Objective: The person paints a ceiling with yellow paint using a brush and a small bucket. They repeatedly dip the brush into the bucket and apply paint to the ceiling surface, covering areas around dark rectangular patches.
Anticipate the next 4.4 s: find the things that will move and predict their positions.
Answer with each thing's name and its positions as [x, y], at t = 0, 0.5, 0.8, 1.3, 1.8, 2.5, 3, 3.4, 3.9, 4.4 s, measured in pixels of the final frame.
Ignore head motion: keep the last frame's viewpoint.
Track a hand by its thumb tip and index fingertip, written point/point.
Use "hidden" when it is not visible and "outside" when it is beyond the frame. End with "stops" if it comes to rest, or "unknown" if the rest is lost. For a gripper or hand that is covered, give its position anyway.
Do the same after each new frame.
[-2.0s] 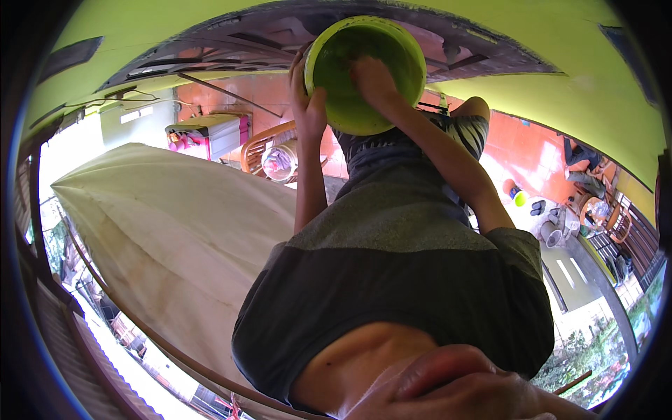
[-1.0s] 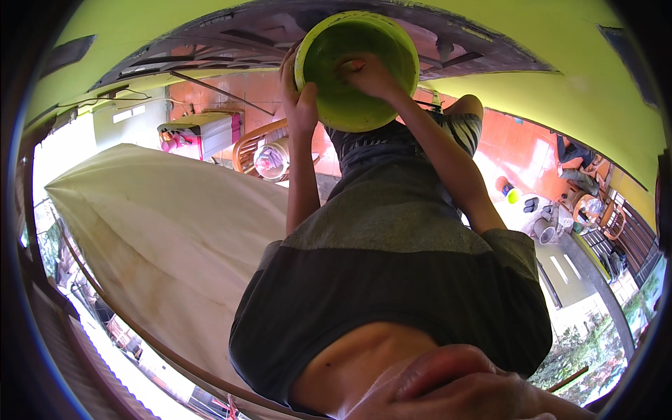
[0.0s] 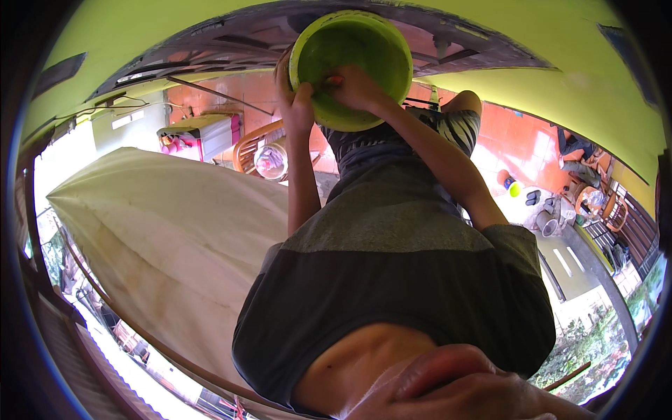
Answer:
paintbrush with red-tipped handle: [327, 83] [335, 54] [333, 63] [389, 64] [435, 66] [441, 59] [450, 64] [431, 56] [455, 59] [467, 66]
left hand: [305, 84]/[293, 51] [304, 84]/[291, 52] [305, 83]/[291, 52] [307, 84]/[295, 53] [306, 83]/[293, 52] [305, 83]/[294, 50] [294, 72]/[291, 33] [301, 56]/[295, 29] stops
right hand: [329, 85]/[323, 79] [338, 61]/[329, 55] [337, 72]/[328, 64] [409, 64]/[399, 56] [456, 59]/[445, 58] [453, 62]/[454, 59] [469, 67]/[466, 61] [445, 51]/[443, 47] [466, 57]/[465, 52] [488, 67]/[462, 65]

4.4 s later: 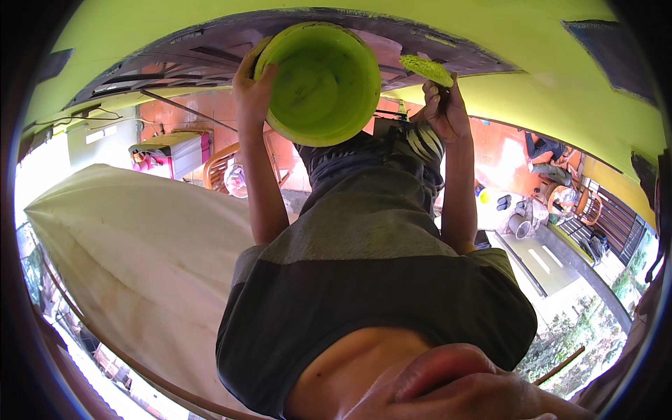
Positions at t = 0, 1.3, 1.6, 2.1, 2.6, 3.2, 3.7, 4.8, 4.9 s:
paintbrush with red-tipped handle: [435, 75] [393, 54] [388, 69] [420, 73] [538, 111] hidden hidden hidden hidden
right hand: [456, 75]/[430, 73] [393, 47]/[396, 48] [399, 74]/[394, 67] [434, 90]/[438, 78] [558, 128]/[556, 121] unknown

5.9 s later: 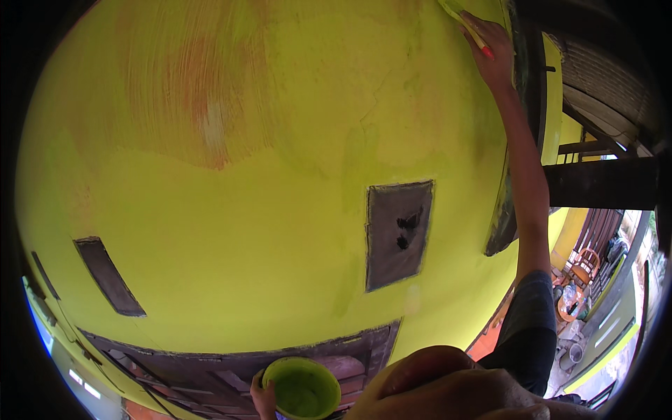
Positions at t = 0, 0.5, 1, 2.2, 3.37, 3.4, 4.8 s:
paintbrush with red-tipped handle: [463, 21] [474, 50] [470, 44] [485, 82] [473, 133] [470, 137] [476, 144]
right hand: [462, 30]/[461, 14] [472, 53]/[472, 35] [463, 49]/[462, 31] [474, 83]/[479, 71] [471, 136]/[471, 121] [471, 139]/[471, 124] [474, 143]/[473, 128]

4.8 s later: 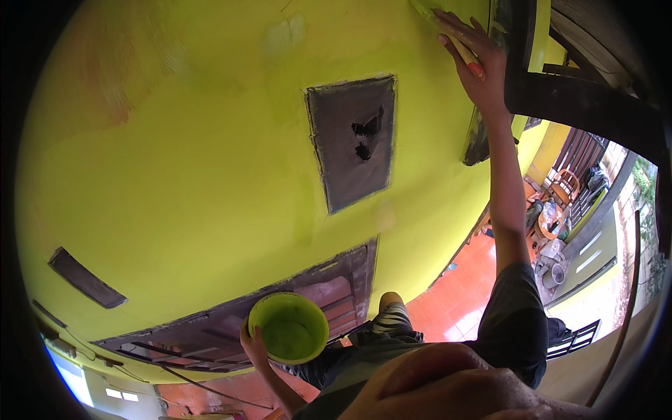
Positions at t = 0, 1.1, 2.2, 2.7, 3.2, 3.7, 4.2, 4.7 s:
paintbrush with red-tipped handle: [448, 34] [477, 69] [448, 89] [463, 96] [471, 92] [480, 89] [486, 93] [480, 66]
right hand: [445, 33]/[443, 14] [481, 72]/[481, 65] [443, 94]/[455, 84] [456, 102]/[467, 97] [467, 101]/[474, 95] [478, 97]/[483, 94] [484, 96]/[489, 94] [479, 68]/[484, 65]

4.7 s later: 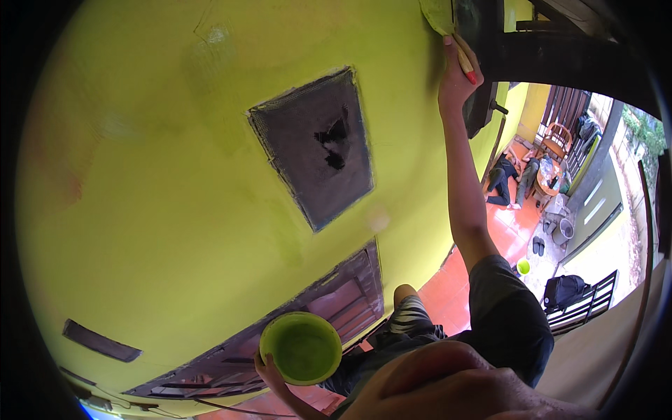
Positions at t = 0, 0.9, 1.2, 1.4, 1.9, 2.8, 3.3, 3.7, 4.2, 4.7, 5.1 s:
paintbrush with red-tipped handle: [449, 35] [478, 42] [483, 46] [470, 53] [469, 68] [495, 52] [503, 31] outside outside hidden hidden
right hand: [449, 38]/[454, 33] [469, 36]/[475, 31] [463, 31]/[470, 23] [465, 43]/[468, 40] [469, 72]/[475, 69] [505, 55]/[503, 54] [519, 29]/[509, 38] outside outside unknown

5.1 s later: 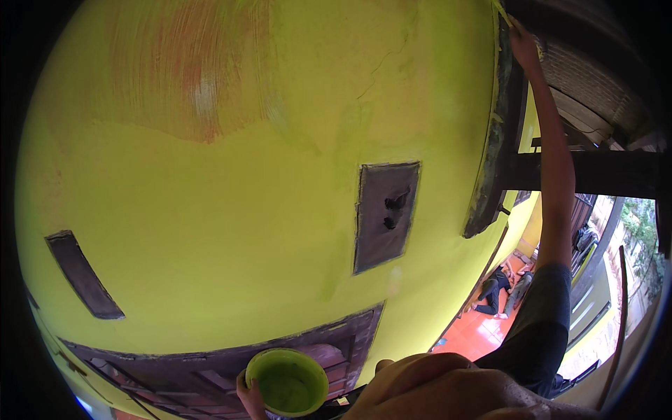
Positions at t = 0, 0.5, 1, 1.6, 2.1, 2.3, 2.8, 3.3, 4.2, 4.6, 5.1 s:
paintbrush with red-tipped handle: [506, 18] [503, 9] hidden hidden hidden hidden hidden hidden [490, 11] [479, 23] [472, 38]
right hand: [511, 25]/[509, 14] [505, 12]/[506, 4] [501, 10]/[500, 4] [506, 7]/[504, 6] [508, 8]/[505, 5] [508, 7]/[503, 2] [501, 9]/[497, 3] outside [482, 11]/[476, 0] [480, 26]/[476, 16] [478, 48]/[475, 36]

